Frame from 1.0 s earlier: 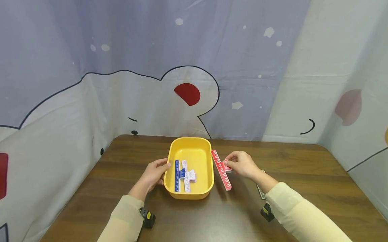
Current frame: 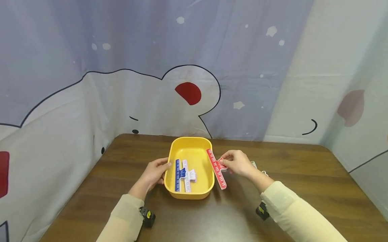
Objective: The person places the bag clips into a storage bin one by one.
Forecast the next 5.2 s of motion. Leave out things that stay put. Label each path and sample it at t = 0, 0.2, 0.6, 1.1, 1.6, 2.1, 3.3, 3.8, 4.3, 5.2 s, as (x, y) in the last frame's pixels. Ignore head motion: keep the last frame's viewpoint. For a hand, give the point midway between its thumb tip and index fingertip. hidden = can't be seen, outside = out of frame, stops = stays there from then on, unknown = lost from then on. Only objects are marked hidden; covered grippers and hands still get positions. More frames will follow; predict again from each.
red bag clip: (218, 169) (218, 169) (216, 168) (213, 166) (209, 167) (205, 166) (200, 167) (196, 168) (194, 168) (191, 170)
right hand: (218, 160) (218, 160) (216, 159) (213, 158) (210, 158) (206, 158) (201, 159) (197, 160) (196, 160) (192, 162)

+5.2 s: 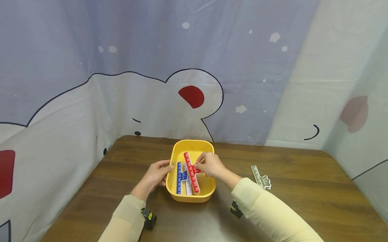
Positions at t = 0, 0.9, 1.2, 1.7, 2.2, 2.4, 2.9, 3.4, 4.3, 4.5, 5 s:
red bag clip: (193, 172) (190, 175) (189, 176) (188, 178) (184, 178) (178, 176) stops
right hand: (194, 164) (191, 168) (190, 170) (188, 170) (187, 170) (187, 170) (190, 168) (191, 166) (193, 164) (194, 164) (197, 164)

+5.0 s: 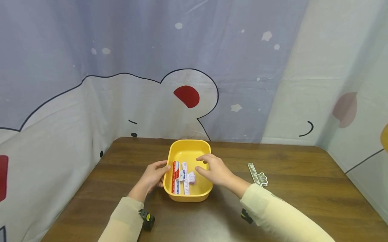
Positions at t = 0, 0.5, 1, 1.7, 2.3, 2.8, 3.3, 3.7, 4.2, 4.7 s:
right hand: (194, 163) (200, 163) (207, 164) (211, 166) (214, 167) (218, 169) (222, 169) (226, 170) (230, 170) (236, 170)

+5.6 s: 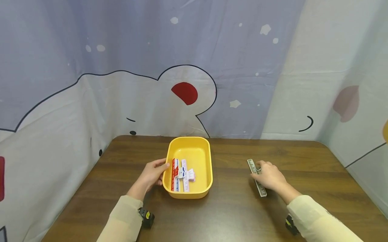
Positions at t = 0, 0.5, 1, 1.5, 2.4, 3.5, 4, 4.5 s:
green bag clip: (258, 177) (258, 177) (258, 177) (257, 177) (254, 175) (248, 171) (245, 171) (240, 171)
right hand: (251, 168) (255, 171) (257, 174) (259, 170) (255, 165) (249, 163) (246, 163) (241, 162)

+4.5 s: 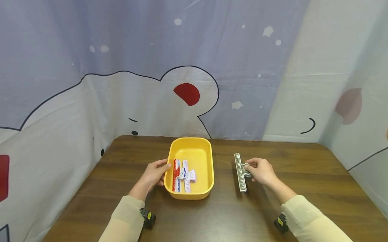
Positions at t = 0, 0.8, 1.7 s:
green bag clip: (241, 172) (236, 172) (228, 171)
right hand: (242, 164) (237, 164) (229, 163)

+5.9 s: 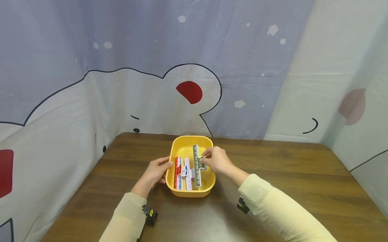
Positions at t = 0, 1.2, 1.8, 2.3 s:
green bag clip: (198, 165) (189, 170) (187, 171) (185, 172)
right hand: (199, 158) (190, 164) (189, 167) (188, 167)

